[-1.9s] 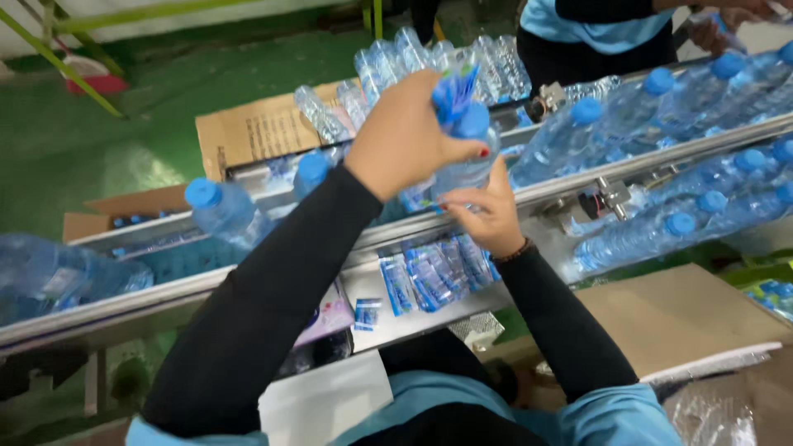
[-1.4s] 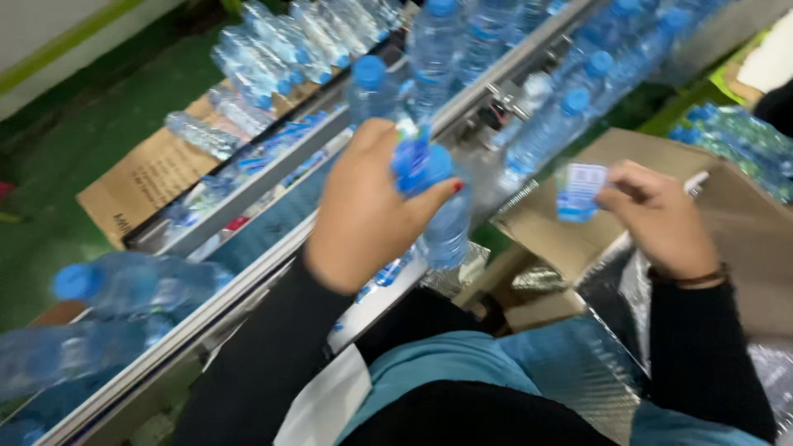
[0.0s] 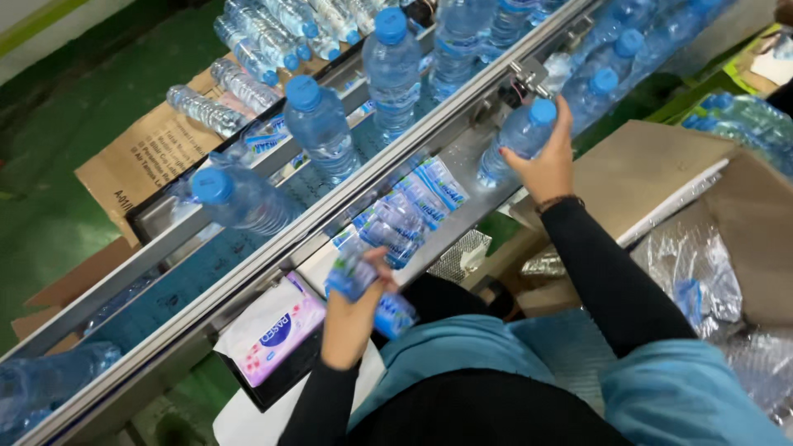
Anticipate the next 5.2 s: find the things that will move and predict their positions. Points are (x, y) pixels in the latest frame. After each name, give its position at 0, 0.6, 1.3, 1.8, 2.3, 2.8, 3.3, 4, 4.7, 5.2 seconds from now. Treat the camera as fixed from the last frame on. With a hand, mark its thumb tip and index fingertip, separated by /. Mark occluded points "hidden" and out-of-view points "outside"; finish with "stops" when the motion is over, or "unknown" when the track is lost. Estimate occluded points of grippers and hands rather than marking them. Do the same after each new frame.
bunch of blue label sleeves: (369, 295) (332, 337) (353, 339) (295, 330) outside outside outside (268, 361) (229, 383) (237, 362)
water bottle with blue cap: (518, 142) (735, 98) (652, 64) hidden hidden hidden hidden hidden hidden hidden
blue label sleeve: hidden hidden hidden hidden hidden hidden hidden (278, 290) (144, 276) (73, 338)
left hand: (386, 281)/(386, 251) (342, 328)/(342, 295) (353, 318)/(359, 301) (291, 305)/(283, 302) outside/(139, 442) outside outside (255, 330)/(245, 320) (202, 366)/(198, 354) (229, 339)/(217, 345)
right hand: (503, 149)/(560, 94) (724, 90)/outside (626, 77)/(686, 36) (399, 236)/(382, 218) outside/(13, 382) outside outside (302, 268)/(288, 267) (116, 308)/(85, 230) (264, 318)/(255, 310)

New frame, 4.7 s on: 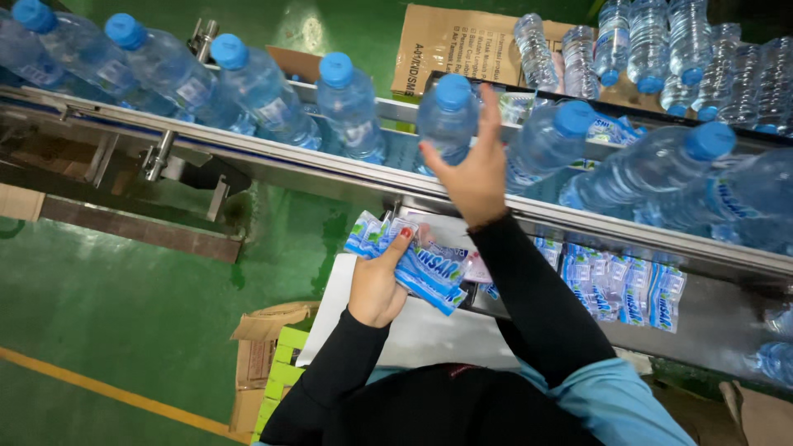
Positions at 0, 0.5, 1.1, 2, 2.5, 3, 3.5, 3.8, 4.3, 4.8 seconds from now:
bunch of blue label sleeves: (409, 260) (429, 254) (432, 260) (476, 269) (562, 265) (571, 267) (554, 267) (534, 264) (525, 268) (509, 267)
blue label sleeve: (446, 139) (374, 130) (374, 130) hidden hidden hidden hidden hidden hidden hidden
blue label sleeve: hidden (463, 252) (484, 155) (446, 155) hidden hidden hidden hidden hidden hidden
blue label sleeve: hidden hidden hidden hidden (605, 278) (732, 253) (703, 148) (584, 170) (513, 163) (513, 163)
blue label sleeve: hidden hidden hidden hidden hidden hidden hidden hidden (572, 251) (589, 129)
left hand: (410, 232)/(410, 220) (439, 235)/(425, 228) (435, 234)/(429, 220) (481, 241)/(489, 238) (606, 244)/(584, 237) (597, 238)/(597, 224) (573, 238)/(578, 225) (548, 233)/(548, 224) (541, 229)/(536, 217) (520, 231)/(524, 224)
right hand: (423, 143)/(490, 84) (479, 251)/(482, 239) (464, 159)/(538, 106) outside (647, 299)/(653, 258) (768, 265)/(765, 267) (677, 162)/(729, 154) (557, 175)/(666, 134) (621, 241)/(634, 239) (578, 135)/(613, 117)

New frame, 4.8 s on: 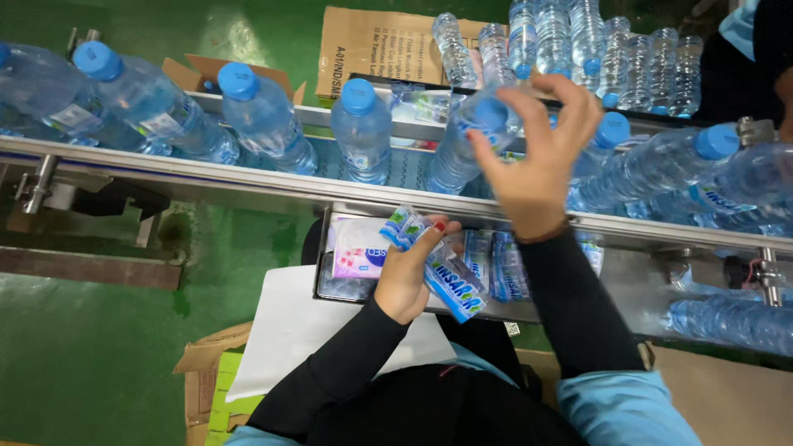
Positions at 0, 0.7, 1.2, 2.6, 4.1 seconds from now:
bunch of blue label sleeves: (434, 263) (391, 273) (379, 263) (402, 267) (388, 242)
blue label sleeve: (493, 121) (379, 142) (315, 146) hidden hidden
left hand: (439, 226)/(445, 219) (390, 241)/(392, 225) (386, 236)/(378, 225) (407, 233)/(409, 228) (396, 216)/(379, 213)
right hand: (474, 128)/(499, 109) (349, 141)/(398, 73) (406, 260)/(408, 252) (653, 205)/(654, 212) (441, 263)/(437, 219)

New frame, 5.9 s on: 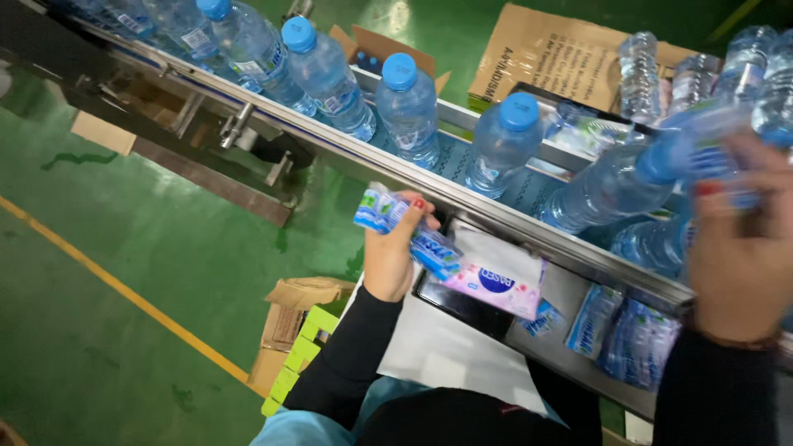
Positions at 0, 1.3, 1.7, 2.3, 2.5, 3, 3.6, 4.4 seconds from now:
bunch of blue label sleeves: (406, 232) (457, 328) (535, 371) (490, 361) (465, 351) (348, 306) (357, 316) (355, 281)
water bottle with blue cap: (502, 149) (489, 324) outside outside stops
blue label sleeve: hidden hidden hidden outside outside (438, 406) (480, 129) (380, 122)
left hand: (421, 202)/(420, 200) (522, 389)/(524, 298) (579, 426)/(596, 359) (534, 398)/(543, 344) (506, 384)/(511, 331) (375, 310)/(377, 273) (359, 302)/(374, 270) (362, 263)/(351, 266)
right hand: (711, 183)/(727, 167) (480, 368)/(549, 306) outside outside outside (462, 405)/(459, 398) (482, 128)/(528, 103) (393, 248)/(403, 215)

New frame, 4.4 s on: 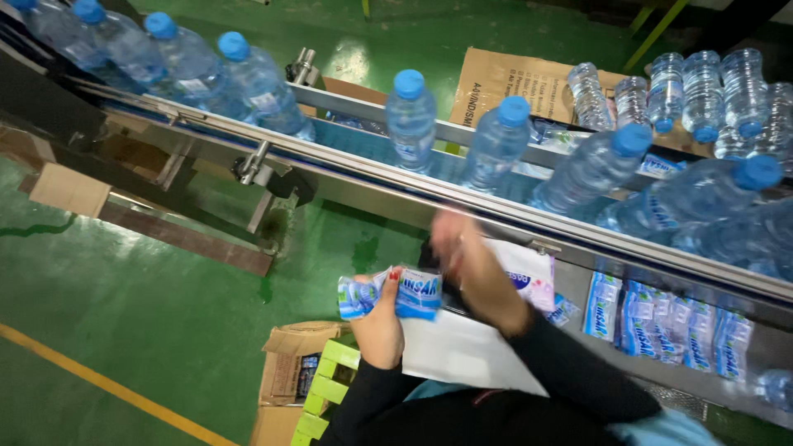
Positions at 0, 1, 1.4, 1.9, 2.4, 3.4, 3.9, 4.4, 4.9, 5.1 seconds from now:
bunch of blue label sleeves: (390, 295) (407, 294) (450, 287) (438, 288) (419, 280) (463, 284) (532, 303) (513, 288) (574, 326) (589, 328)
blue label sleeve: hidden hidden (480, 280) (603, 125) hidden hidden hidden hidden hidden hidden
left hand: (394, 277)/(385, 282) (418, 272)/(410, 259) (467, 269)/(453, 260) (442, 266)/(442, 244) (434, 262)/(421, 249) (484, 271)/(472, 262) (542, 290)/(542, 265) (525, 296)/(517, 286) (584, 300)/(596, 285) (598, 300)/(607, 290)
right hand: (438, 250)/(435, 224) (453, 180)/(514, 131) (493, 268)/(485, 264) (586, 142)/(593, 163) (471, 247)/(465, 235) (581, 229)/(649, 209) outside (627, 263)/(692, 248) outside outside

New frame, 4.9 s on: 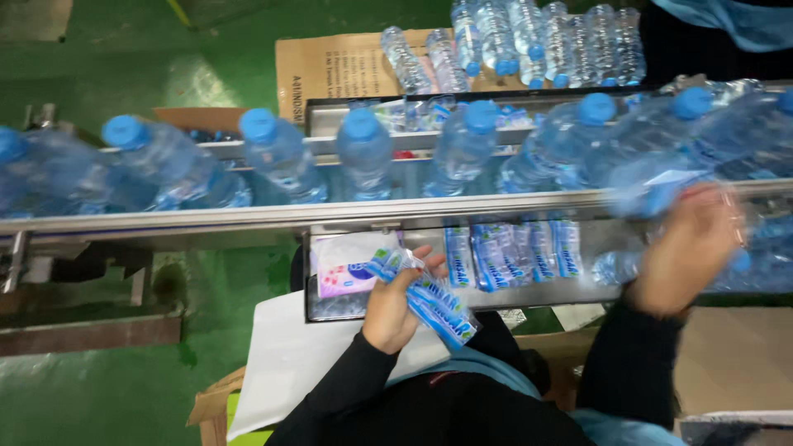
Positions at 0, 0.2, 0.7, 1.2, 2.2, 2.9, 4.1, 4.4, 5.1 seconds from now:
bunch of blue label sleeves: (421, 295) (432, 293) (455, 257) (372, 345) (341, 344) (378, 391) (352, 296) (330, 273) (311, 258)
blue label sleeve: (657, 186) (685, 92) hidden hidden hidden hidden hidden hidden hidden
blue label sleeve: hidden hidden (485, 258) (752, 97) hidden hidden hidden hidden hidden
left hand: (420, 268)/(431, 249) (429, 264)/(440, 250) (474, 242)/(463, 237) (380, 350)/(386, 328) (359, 374)/(359, 370) (394, 401)/(396, 388) (365, 271)/(359, 252) (332, 243)/(326, 232) (319, 223)/(318, 213)
right hand: (695, 199)/(674, 205) (688, 117)/(699, 125) (509, 250)/(506, 236) (736, 127)/(745, 135) (596, 364)/(622, 367) (601, 221)/(615, 196) (373, 157)/(437, 111) (362, 186)/(419, 151) (442, 135)/(433, 152)

